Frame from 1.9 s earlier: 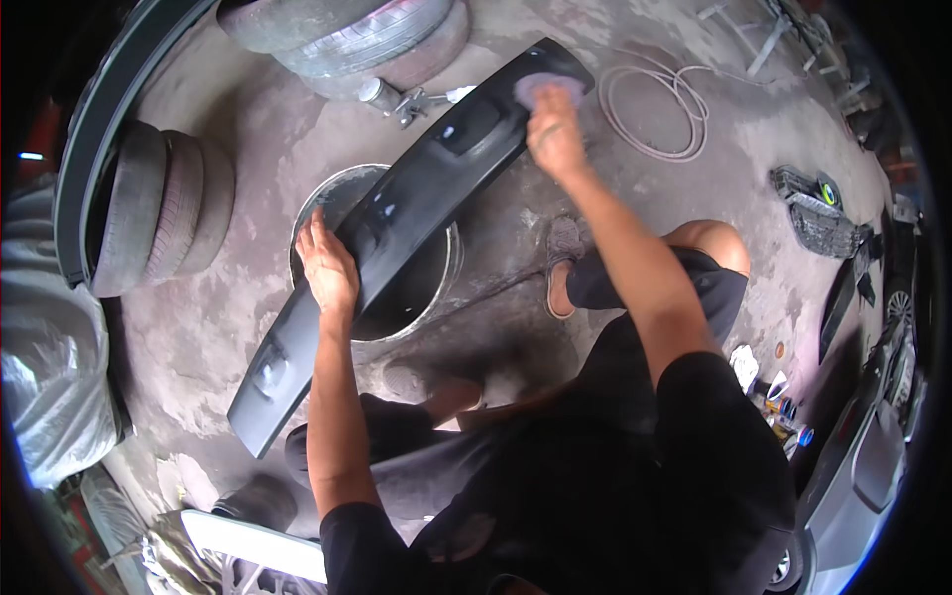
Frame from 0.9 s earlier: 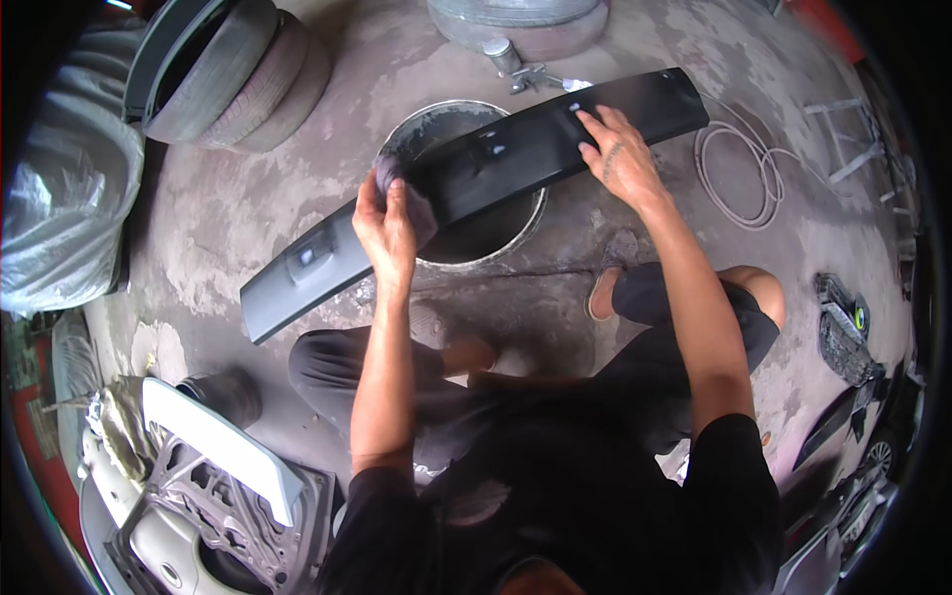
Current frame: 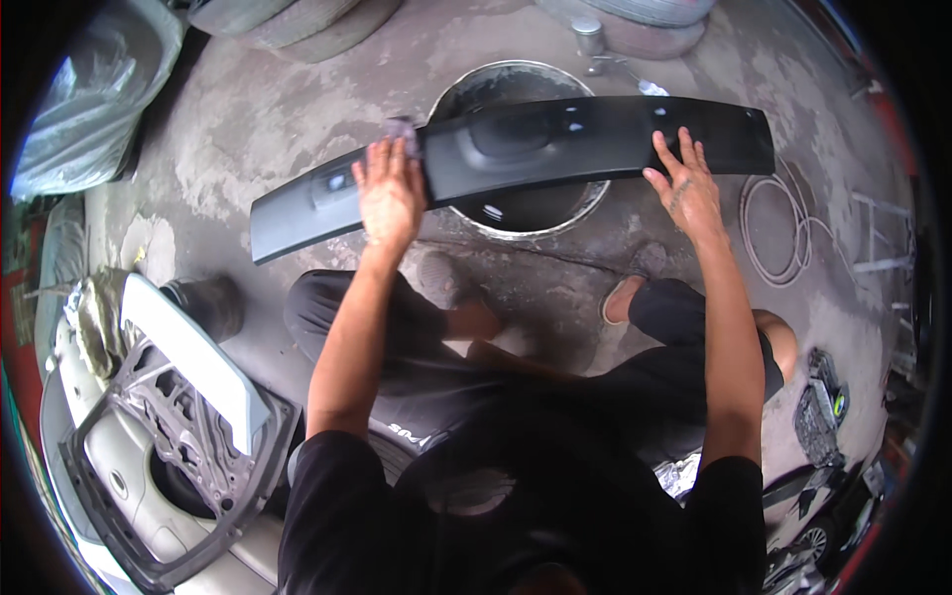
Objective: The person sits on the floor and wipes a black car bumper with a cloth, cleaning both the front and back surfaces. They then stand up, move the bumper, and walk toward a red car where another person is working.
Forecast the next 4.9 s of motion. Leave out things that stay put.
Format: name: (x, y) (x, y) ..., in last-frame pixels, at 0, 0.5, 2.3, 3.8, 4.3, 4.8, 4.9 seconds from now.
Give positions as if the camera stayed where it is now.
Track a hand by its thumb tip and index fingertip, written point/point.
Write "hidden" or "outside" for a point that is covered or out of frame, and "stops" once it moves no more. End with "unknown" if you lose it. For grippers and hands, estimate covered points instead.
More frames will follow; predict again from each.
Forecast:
long black car trim panel (bumper piece): (503, 146) (503, 146) (503, 146) (477, 149) (453, 162) (552, 154) (546, 152)
purple cloth: (399, 140) (622, 131) (260, 226) (533, 123) (541, 136) (784, 127) (795, 131)
left hand: (415, 164)/(399, 142) (632, 184)/(644, 151) (257, 223)/(260, 232) (421, 166)/(405, 143) (416, 198)/(374, 160) (416, 213)/(369, 177) (412, 207)/(366, 170)
right hand: (650, 172)/(657, 135) (654, 169)/(658, 132) (668, 165)/(669, 130) (516, 163)/(500, 133) (501, 146)/(493, 119) (773, 129)/(771, 108) (794, 135)/(794, 115)

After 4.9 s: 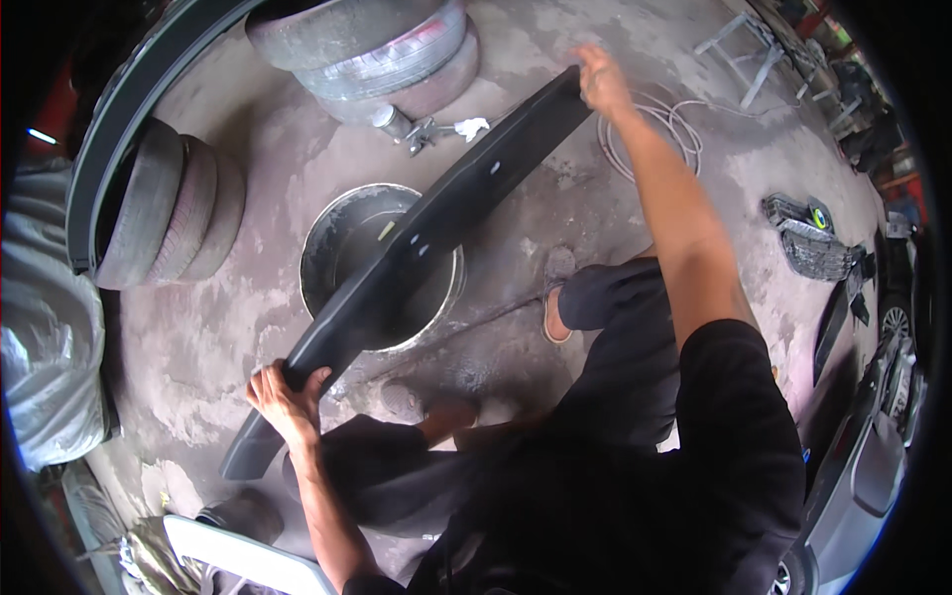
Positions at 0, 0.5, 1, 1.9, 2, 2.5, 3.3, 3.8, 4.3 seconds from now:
long black car trim panel (bumper piece): (405, 256) (370, 270) (374, 267) (377, 259) (378, 257) (347, 299) stops
purple cloth: (583, 62) (483, 134) (508, 113) (594, 162) (627, 164) (492, 172) (461, 280) (389, 230) (353, 257)
left hand: (328, 370)/(280, 361) (311, 341)/(276, 318) (314, 342)/(292, 324) (314, 335)/(294, 315) (310, 324)/(280, 295) (319, 252)/(290, 237) (326, 253)/(301, 229) (402, 232)/(383, 209) (390, 271)/(362, 252)
right hand: (585, 67)/(572, 50) (454, 171)/(447, 150) (485, 144)/(475, 124) (614, 159)/(617, 141) (637, 146)/(640, 132) (444, 210)/(442, 180) (456, 255)/(470, 216) (471, 177)/(457, 155) (500, 166)/(483, 146)

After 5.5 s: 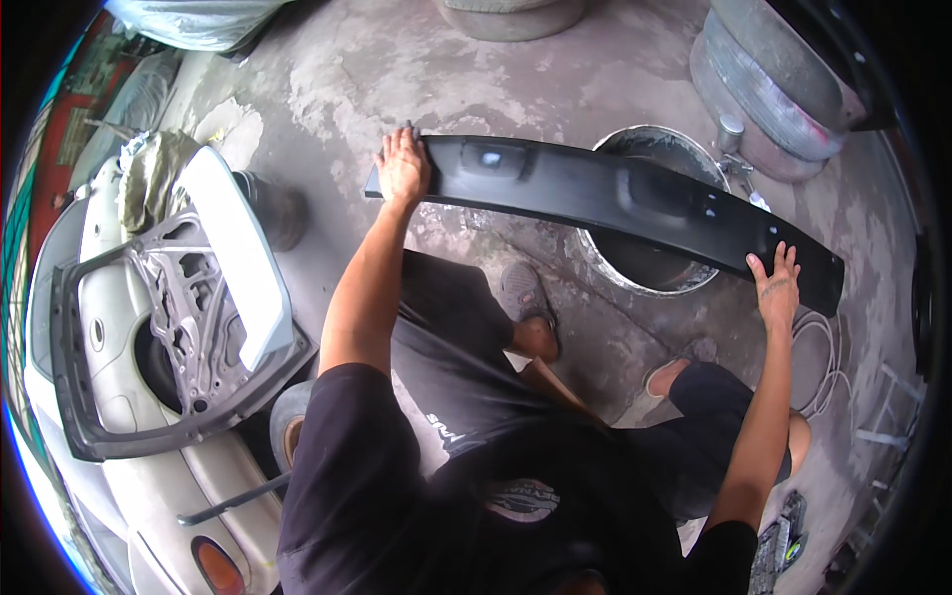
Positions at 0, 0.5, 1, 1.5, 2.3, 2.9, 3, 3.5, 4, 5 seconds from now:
purple cloth: (408, 137) (362, 176) (440, 173) (694, 268) (791, 234) (767, 273) (726, 264) (780, 258) (561, 220) (483, 182)
left hand: (421, 143)/(408, 129) (368, 173)/(361, 173) (467, 194)/(463, 170) (702, 229)/(706, 216) (622, 170)/(618, 152) (623, 169)/(623, 152) (625, 167)/(625, 150) (543, 188)/(545, 161) (548, 209)/(554, 185) (497, 210)/(502, 181)
right hand: (750, 258)/(784, 244) (751, 254)/(783, 240) (747, 251)/(780, 236) (689, 276)/(725, 225) (770, 224)/(787, 211) (752, 268)/(776, 273) (709, 267)/(731, 256) (752, 258)/(769, 236) (565, 245)/(579, 194) (707, 261)/(717, 213)

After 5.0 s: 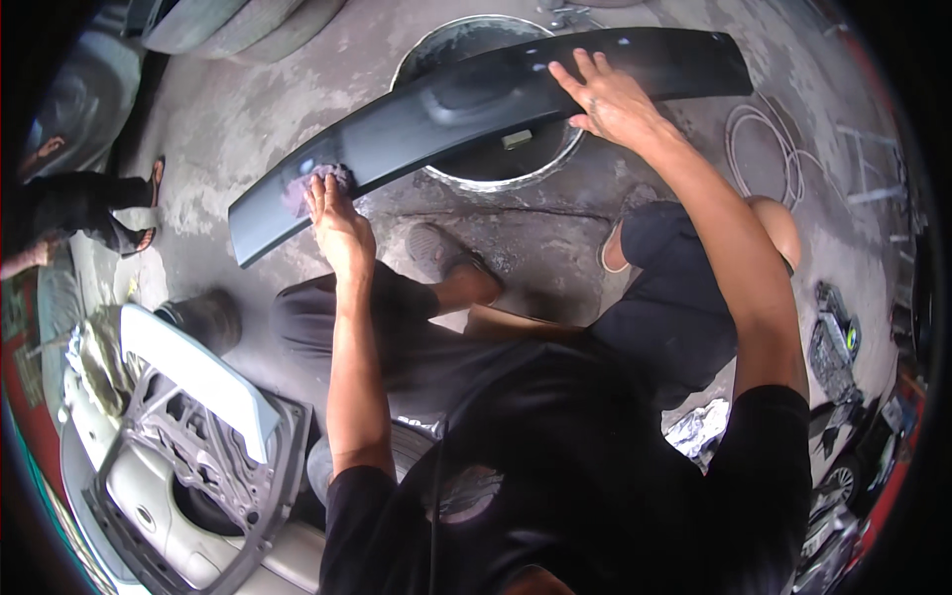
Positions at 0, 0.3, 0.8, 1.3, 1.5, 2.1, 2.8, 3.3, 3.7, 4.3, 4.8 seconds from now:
purple cloth: (317, 187) (447, 154) (630, 112) (600, 106) (599, 102) (449, 103) (437, 113) (384, 99) (375, 96) (500, 84) (252, 209)
left hand: (345, 201)/(334, 175) (436, 162)/(433, 138) (515, 171)/(504, 126) (531, 164)/(533, 126) (525, 165)/(528, 138) (411, 160)/(403, 136) (418, 127)/(430, 108) (432, 98)/(405, 82) (392, 115)/(382, 89) (511, 125)/(508, 102) (282, 205)/(272, 202)
right hand: (576, 116)/(555, 64) (557, 135)/(543, 83) (636, 122)/(619, 81) (609, 133)/(590, 95) (614, 123)/(596, 84) (451, 170)/(422, 133) (451, 133)/(435, 91) (556, 109)/(554, 69) (542, 115)/(553, 71) (562, 116)/(563, 66) (559, 111)/(561, 62)

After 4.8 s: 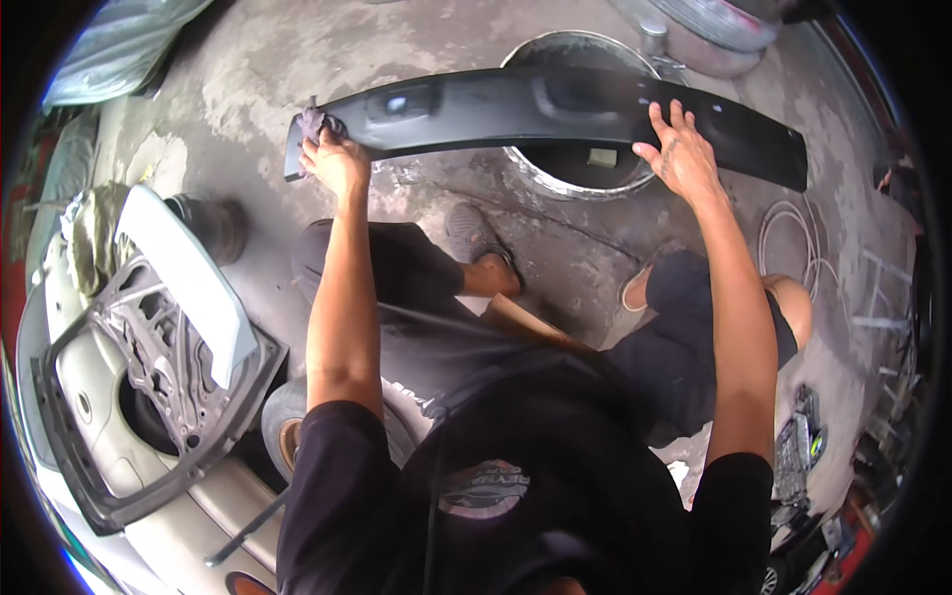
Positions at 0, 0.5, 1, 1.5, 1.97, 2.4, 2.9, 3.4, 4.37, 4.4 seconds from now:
purple cloth: (314, 126) (647, 142) (626, 95) (784, 147) (737, 168) (734, 199) (667, 253) (676, 295) (637, 255) (636, 252)
left hand: (346, 134)/(336, 127) (642, 150)/(639, 123) (540, 57)/(538, 39) (536, 67)/(536, 51) (538, 71)/(544, 57) (671, 178)/(674, 127) (674, 232)/(682, 223) (648, 274)/(659, 258) (648, 246)/(665, 221) (646, 243)/(662, 217)
right hand: (641, 146)/(656, 105) (660, 132)/(662, 96) (581, 109)/(595, 82) (758, 130)/(769, 127) (731, 165)/(749, 164) (720, 208)/(739, 180) (678, 271)/(694, 232) (715, 287)/(719, 271) (660, 258)/(627, 243) (658, 259)/(626, 244)

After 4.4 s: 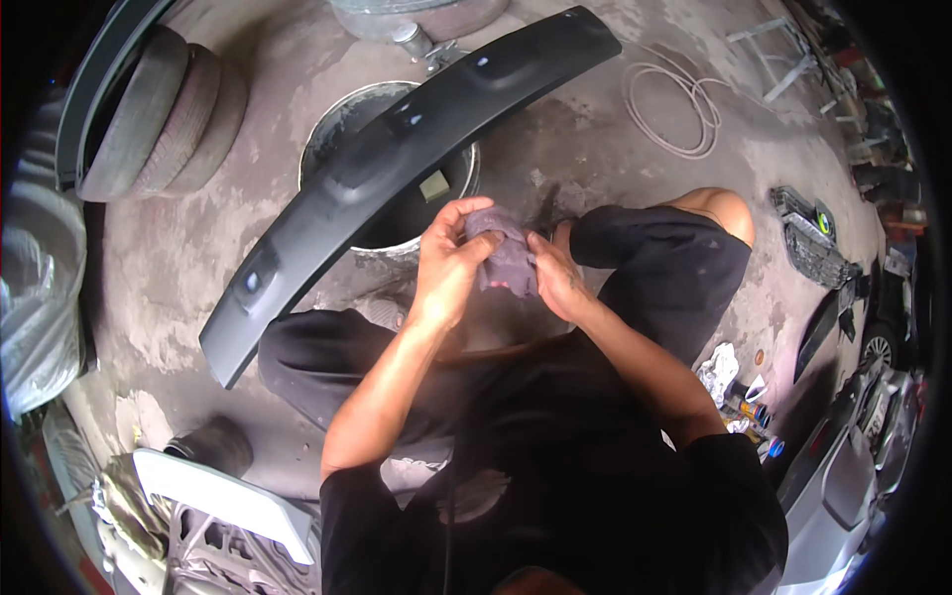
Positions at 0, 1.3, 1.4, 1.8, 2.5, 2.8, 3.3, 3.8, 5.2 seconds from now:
purple cloth: (503, 250) (508, 296) (510, 341) (506, 324) (530, 379) (502, 389) hidden hidden hidden
left hand: (497, 242)/(495, 206) (461, 195)/(493, 236) (444, 187)/(542, 207) (502, 223)/(525, 237) (477, 187)/(664, 213) (513, 246)/(549, 270) (513, 230)/(510, 240) (493, 223)/(488, 232) (447, 240)/(484, 227)
right hand: (529, 236)/(498, 244) (504, 318)/(493, 313) (526, 359)/(492, 366) (490, 335)/(491, 328) (545, 421)/(513, 427) (489, 380)/(490, 376) (474, 311)/(481, 313) (471, 295)/(478, 289) (475, 287)/(466, 261)

